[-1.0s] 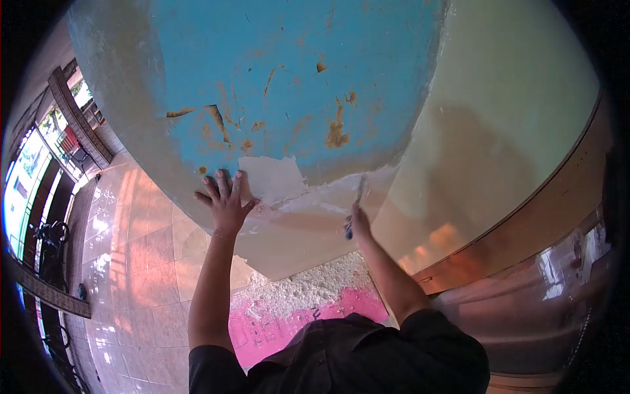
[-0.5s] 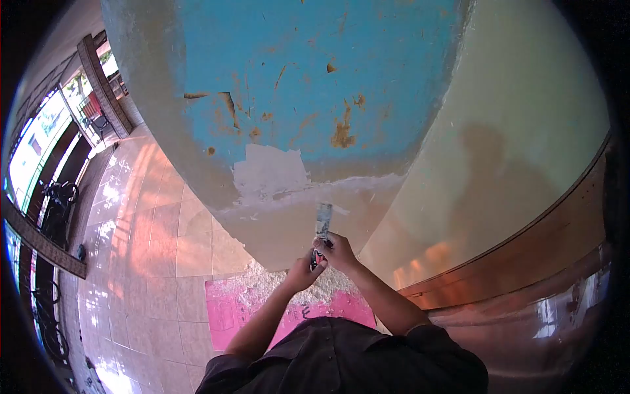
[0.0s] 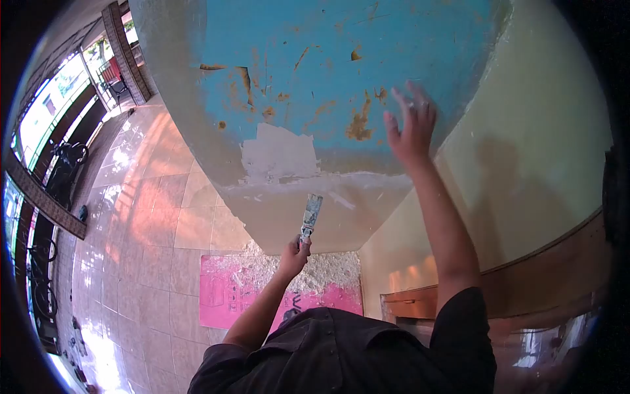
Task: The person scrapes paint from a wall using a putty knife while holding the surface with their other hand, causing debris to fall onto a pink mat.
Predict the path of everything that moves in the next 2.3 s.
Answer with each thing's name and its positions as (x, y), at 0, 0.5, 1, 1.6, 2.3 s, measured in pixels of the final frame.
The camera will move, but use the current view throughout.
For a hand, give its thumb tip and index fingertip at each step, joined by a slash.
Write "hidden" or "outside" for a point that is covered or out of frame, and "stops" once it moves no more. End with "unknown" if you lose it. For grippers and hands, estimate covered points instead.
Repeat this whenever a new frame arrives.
metal putty knife: (307, 226) (322, 207) (325, 203) (347, 205) (311, 204)
left hand: (308, 239)/(308, 246) (325, 214)/(327, 219) (329, 210)/(331, 215) (349, 214)/(350, 217) (313, 209)/(319, 215)

